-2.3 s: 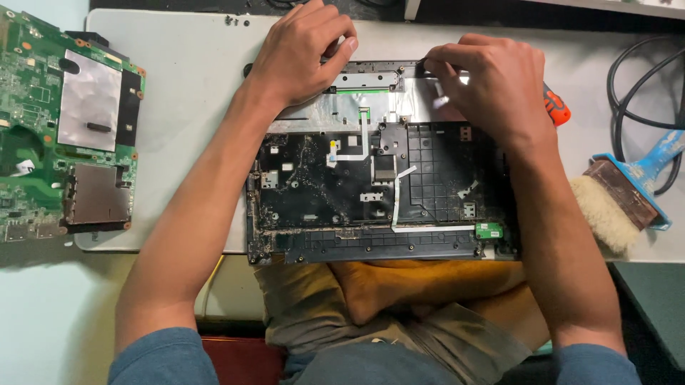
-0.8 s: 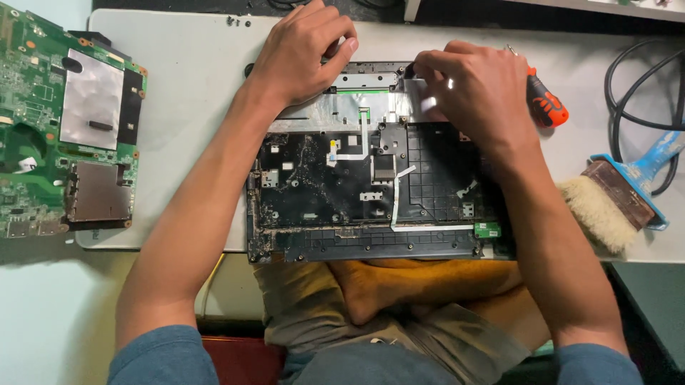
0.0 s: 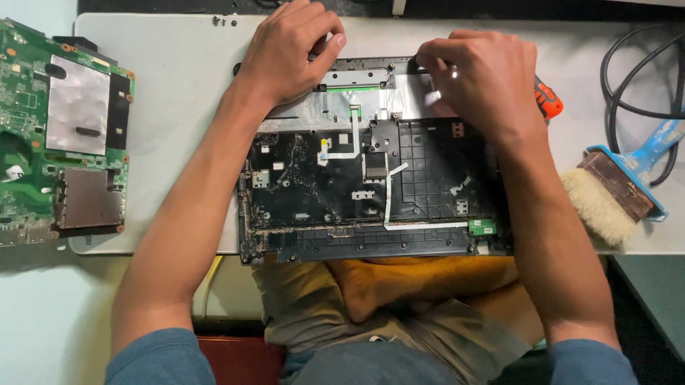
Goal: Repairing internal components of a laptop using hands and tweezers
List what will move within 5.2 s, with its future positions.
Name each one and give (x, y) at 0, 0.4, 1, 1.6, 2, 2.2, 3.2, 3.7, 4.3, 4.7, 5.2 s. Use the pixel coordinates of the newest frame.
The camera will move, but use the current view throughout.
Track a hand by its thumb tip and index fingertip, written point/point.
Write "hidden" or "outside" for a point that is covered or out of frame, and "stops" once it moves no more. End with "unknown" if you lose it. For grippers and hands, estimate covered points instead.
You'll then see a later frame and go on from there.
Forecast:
right hand: (433, 56)/(427, 65) (428, 52)/(423, 58) (422, 52)/(418, 60) (422, 56)/(420, 55) (423, 58)/(419, 50) (431, 63)/(423, 52) (435, 64)/(430, 67) (438, 62)/(430, 69) (438, 57)/(434, 70) (418, 65)/(421, 77) (426, 61)/(422, 69)

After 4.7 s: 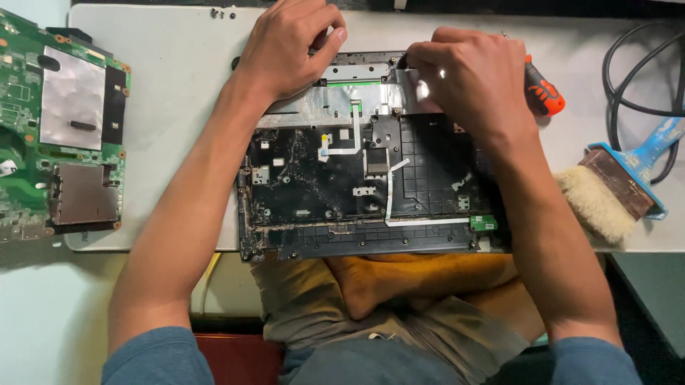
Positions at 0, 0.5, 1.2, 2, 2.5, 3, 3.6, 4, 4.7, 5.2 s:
small metal tweezers: (404, 59) (407, 55) (415, 51) (412, 51) (405, 55) (405, 55) (396, 52) (392, 51) (419, 39) (426, 50)
right hand: (419, 61)/(422, 72) (427, 56)/(423, 65) (426, 53)/(421, 48) (420, 50)/(420, 54) (418, 58)/(415, 60) (416, 57)/(412, 56) (414, 54)/(406, 57) (412, 55)/(401, 58) (431, 38)/(426, 34) (434, 45)/(438, 48)

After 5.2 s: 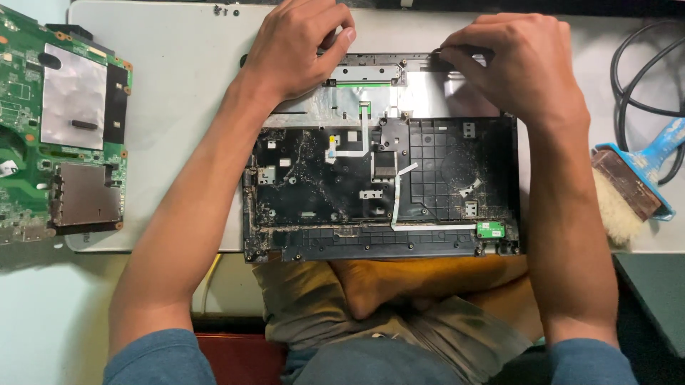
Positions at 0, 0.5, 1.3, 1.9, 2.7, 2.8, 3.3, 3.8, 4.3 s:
right hand: (446, 45)/(451, 48) (447, 47)/(445, 58) (439, 49)/(440, 58) (444, 43)/(447, 56) (439, 48)/(443, 55) (441, 46)/(444, 56) (441, 47)/(442, 57) (458, 41)/(461, 55) (439, 51)/(441, 55)

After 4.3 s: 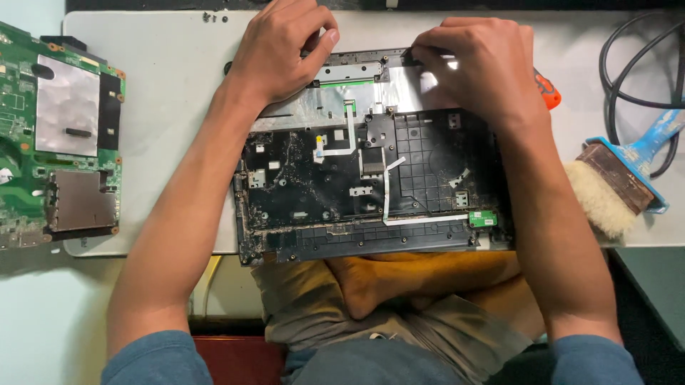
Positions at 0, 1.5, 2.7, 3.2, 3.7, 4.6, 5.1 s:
small metal tweezers: (409, 50) (424, 43) (413, 50) (423, 45) (417, 48) (423, 45) (427, 46)
right hand: (421, 49)/(423, 52) (437, 41)/(437, 47) (420, 52)/(417, 52) (431, 44)/(432, 45) (426, 48)/(425, 48) (432, 46)/(432, 43) (436, 47)/(437, 44)

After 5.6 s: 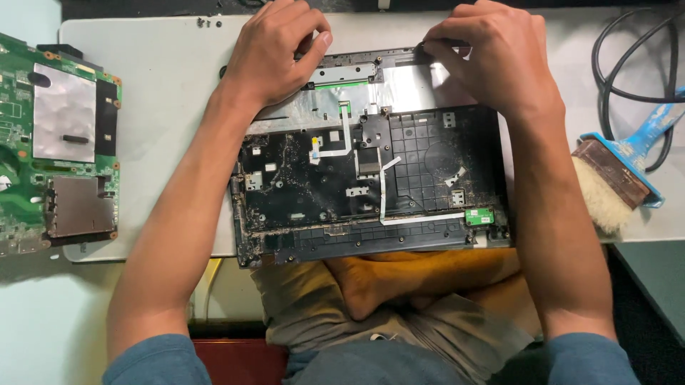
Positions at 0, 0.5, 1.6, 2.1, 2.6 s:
left hand: (325, 35)/(320, 41) (326, 35)/(321, 41) (330, 36)/(327, 42) (418, 90)/(400, 51) (415, 78)/(404, 48)

